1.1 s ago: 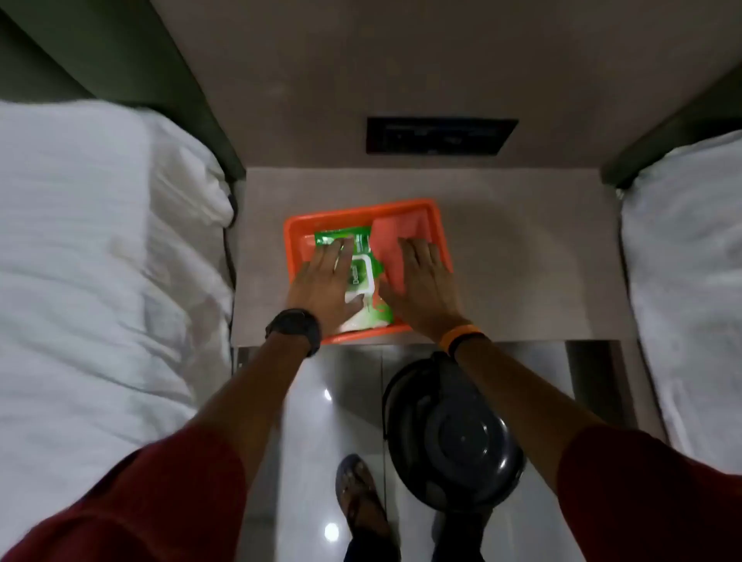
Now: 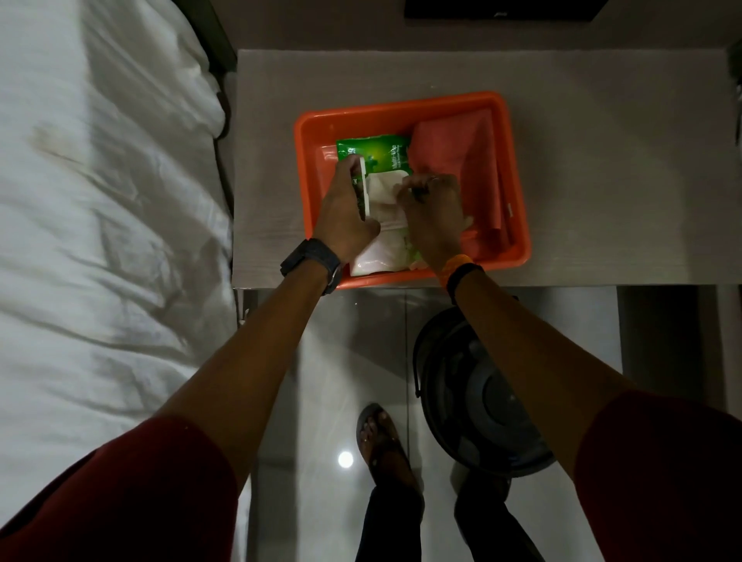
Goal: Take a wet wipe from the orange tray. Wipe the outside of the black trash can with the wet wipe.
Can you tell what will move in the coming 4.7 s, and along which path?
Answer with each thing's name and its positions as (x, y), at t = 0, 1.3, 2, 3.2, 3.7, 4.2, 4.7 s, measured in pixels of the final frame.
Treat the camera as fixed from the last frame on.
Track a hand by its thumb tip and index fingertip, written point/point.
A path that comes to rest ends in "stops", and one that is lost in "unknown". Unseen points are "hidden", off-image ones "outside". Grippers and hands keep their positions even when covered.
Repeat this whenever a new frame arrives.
white wet wipe: (391, 195) (658, 380) (643, 391) (505, 405) (519, 409) (531, 383) (542, 410)
black pedal trash can: (487, 394) (487, 394) (491, 382) (471, 395) (472, 412) (484, 390) (505, 410)
left hand: (375, 227)/(359, 160) (643, 380)/(624, 335) (586, 399)/(573, 374) (472, 453)/(473, 431) (496, 433)/(491, 411) (540, 384)/(539, 377) (536, 371)/(516, 392)
right hand: (406, 189)/(406, 189) (692, 383)/(663, 365) (644, 404)/(651, 394) (493, 426)/(499, 389) (511, 440)/(520, 403) (550, 399)/(547, 372) (534, 438)/(532, 401)

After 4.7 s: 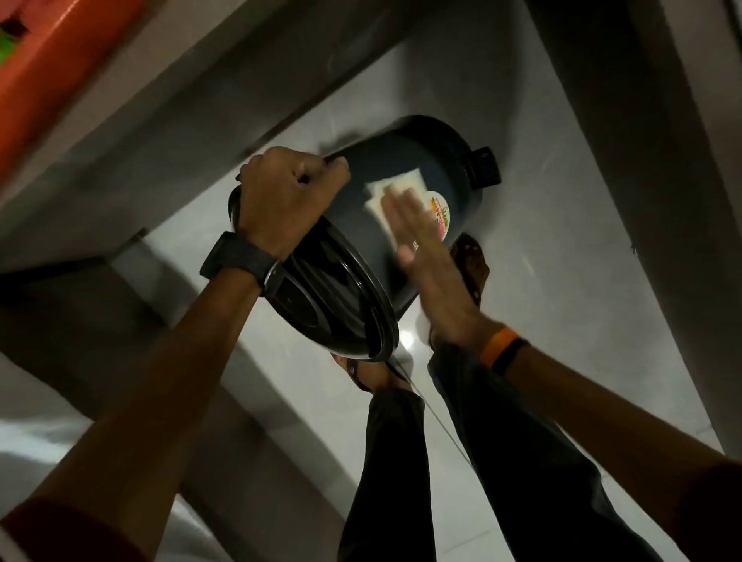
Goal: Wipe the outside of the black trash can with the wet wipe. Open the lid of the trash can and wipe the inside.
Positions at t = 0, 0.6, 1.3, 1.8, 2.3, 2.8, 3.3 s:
white wet wipe: (398, 203) (407, 219) (428, 224) (456, 189) (467, 198) (444, 268) hidden
black pedal trash can: (362, 232) (358, 258) (357, 300) (366, 271) (369, 264) (318, 213) (376, 226)
left hand: (337, 155)/(310, 203) (382, 198)/(363, 231) (402, 268)/(371, 284) (340, 163)/(318, 205) (371, 169)/(345, 200) (386, 257)/(325, 196) (445, 319)/(455, 262)
right hand: (398, 245)/(388, 200) (401, 283)/(377, 233) (439, 226)/(430, 214) (459, 208)/(457, 187) (464, 207)/(462, 199) (454, 263)/(450, 249) (468, 278)/(468, 281)

